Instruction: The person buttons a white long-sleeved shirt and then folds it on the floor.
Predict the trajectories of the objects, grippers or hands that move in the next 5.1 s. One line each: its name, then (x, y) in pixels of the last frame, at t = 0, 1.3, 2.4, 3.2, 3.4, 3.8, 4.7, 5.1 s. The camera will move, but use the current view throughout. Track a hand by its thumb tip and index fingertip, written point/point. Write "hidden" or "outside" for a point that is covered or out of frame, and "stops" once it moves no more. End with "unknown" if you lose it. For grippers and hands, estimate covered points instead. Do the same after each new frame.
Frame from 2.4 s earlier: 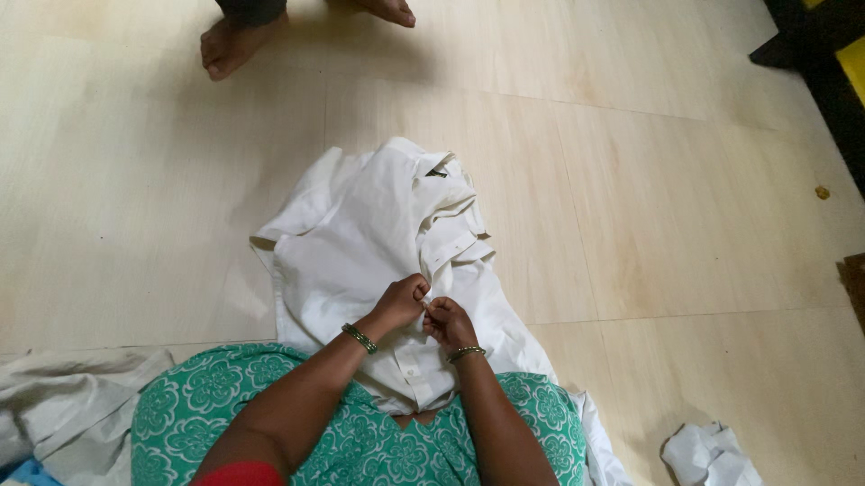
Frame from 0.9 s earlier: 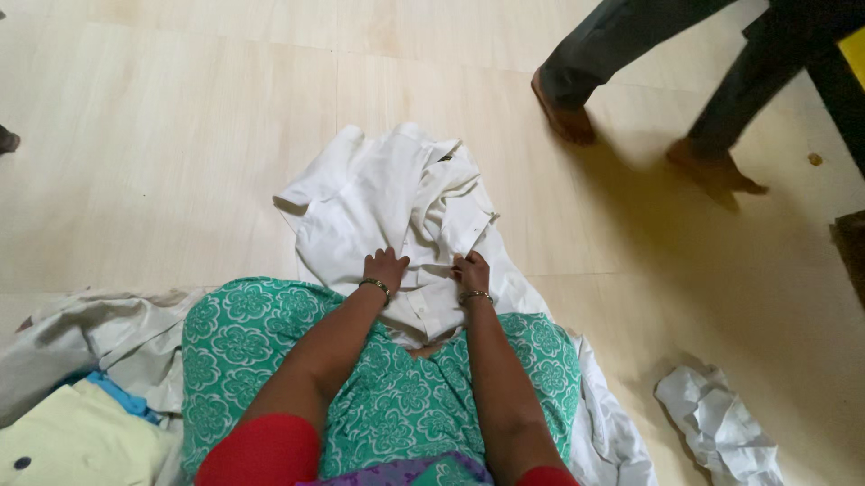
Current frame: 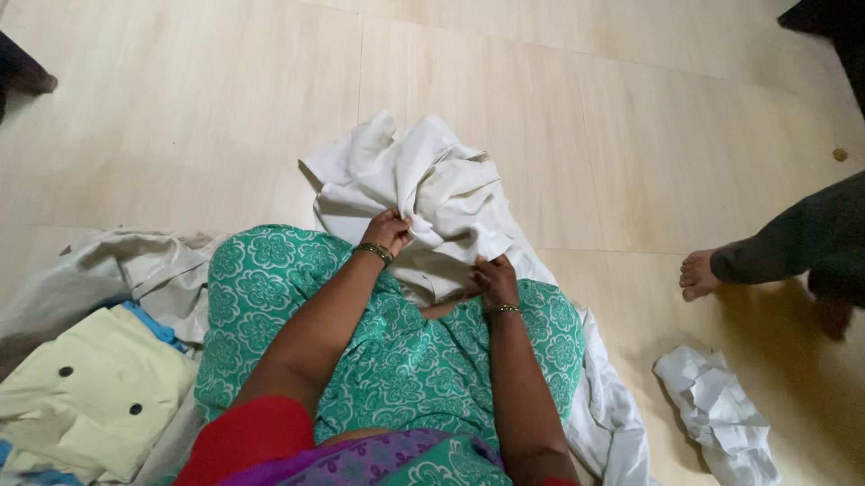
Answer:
left hand: (408, 220)/(409, 212) (418, 238)/(419, 227) (405, 256)/(403, 254) (434, 254)/(431, 251) stops
right hand: (479, 259)/(481, 256) (485, 253)/(491, 251) (467, 256)/(472, 251) (445, 254)/(453, 257) (439, 255)/(446, 257) stops

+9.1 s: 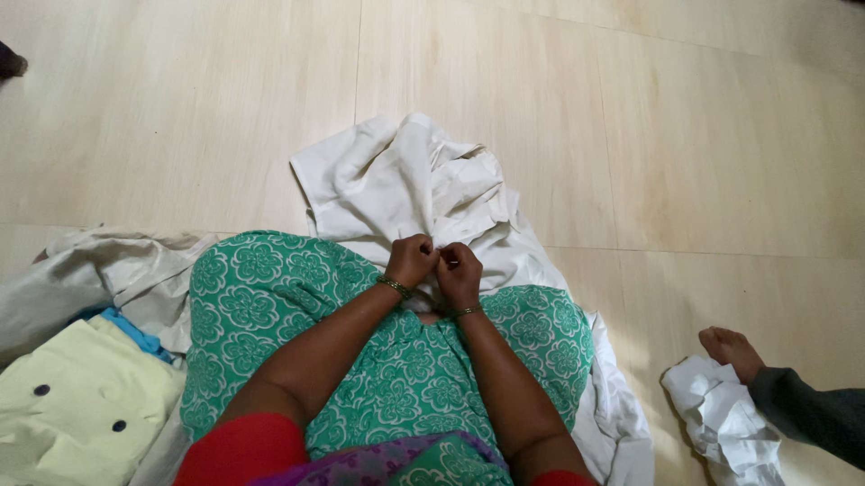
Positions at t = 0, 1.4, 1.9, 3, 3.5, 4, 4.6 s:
white long-sleeved shirt: (420, 205) (421, 209) (432, 216) (433, 237) (432, 236) (429, 233) (436, 228)
left hand: (437, 250)/(430, 249) (438, 256)/(438, 242) (440, 187)/(430, 170) (410, 243)/(415, 226) (417, 255)/(417, 223) (395, 218)/(375, 189) (379, 185)/(378, 171)
right hand: (439, 254)/(444, 253) (457, 251)/(447, 258) (486, 223)/(482, 230) (502, 247)/(496, 225) (487, 249)/(480, 234) (492, 251)/(483, 229) (520, 246)/(519, 223)

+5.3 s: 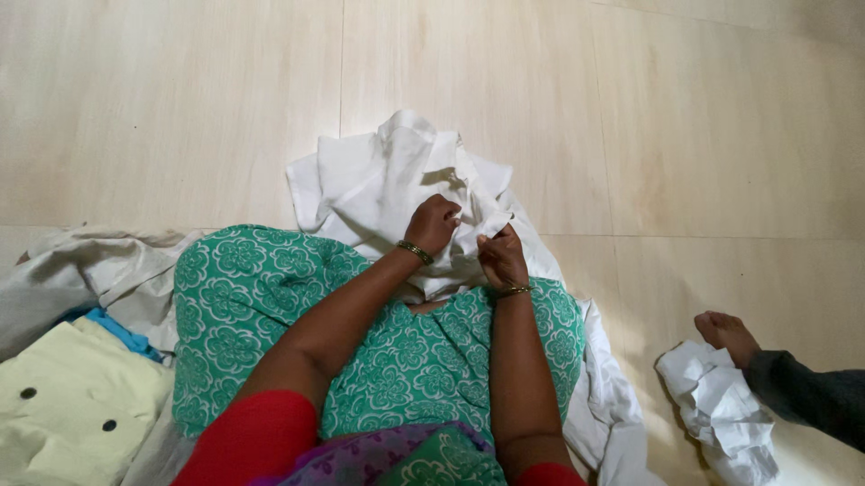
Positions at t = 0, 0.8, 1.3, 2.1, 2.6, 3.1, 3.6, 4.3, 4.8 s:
white long-sleeved shirt: (419, 209) (422, 208) (420, 208) (420, 211) (423, 210) (423, 216) (422, 218) (437, 220) (418, 201)
left hand: (458, 221)/(457, 212) (439, 229)/(439, 223) (446, 233)/(446, 230) (444, 237)/(444, 235) (439, 237)/(436, 229) (413, 196)/(404, 171) (380, 188)/(363, 161) (334, 187)/(326, 176) (266, 144)/(254, 132)
right hand: (479, 238)/(483, 216) (476, 228)/(482, 228) (451, 237)/(460, 237) (449, 245)/(456, 234) (444, 241)/(452, 236) (507, 230)/(513, 220) (504, 226)/(531, 213) (568, 224)/(573, 225) (547, 221)/(562, 216)

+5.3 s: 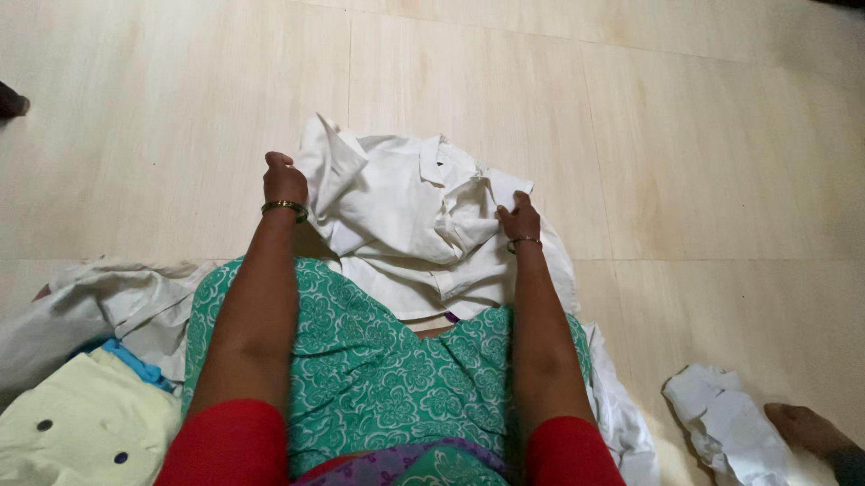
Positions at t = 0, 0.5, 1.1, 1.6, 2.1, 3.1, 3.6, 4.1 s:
white long-sleeved shirt: (426, 227) (442, 207) (461, 166) (449, 170) (445, 177) (454, 238) (494, 236) (558, 151)
left hand: (291, 170)/(287, 165) (217, 137)/(219, 134) outside (360, 226)/(322, 203) (358, 248)/(330, 225) (357, 191)/(382, 192) (282, 108)/(299, 98) (65, 12)/outside
right hand: (501, 206)/(522, 191) (672, 187)/(680, 181) (745, 116)/(792, 102) (533, 240)/(535, 235) (518, 243)/(524, 239) (502, 405)/(494, 384) (674, 292)/(680, 286) (863, 257)/outside

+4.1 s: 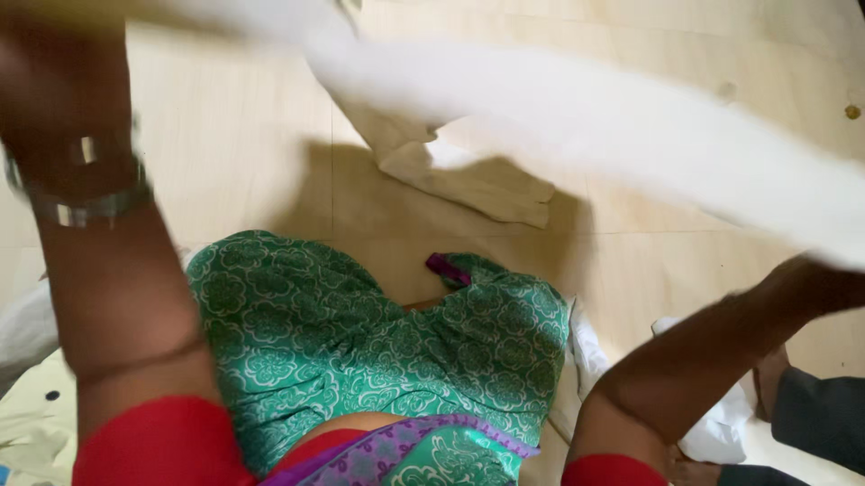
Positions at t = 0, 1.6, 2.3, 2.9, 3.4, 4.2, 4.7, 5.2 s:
white long-sleeved shirt: (527, 121) (624, 51) (444, 157) (450, 161) stops
left hand: outside outside (288, 211)/(276, 222) (246, 190)/(219, 192) (349, 207)/(358, 194) (420, 303)/(429, 296) (348, 235)/(352, 203) (332, 209)/(326, 210)

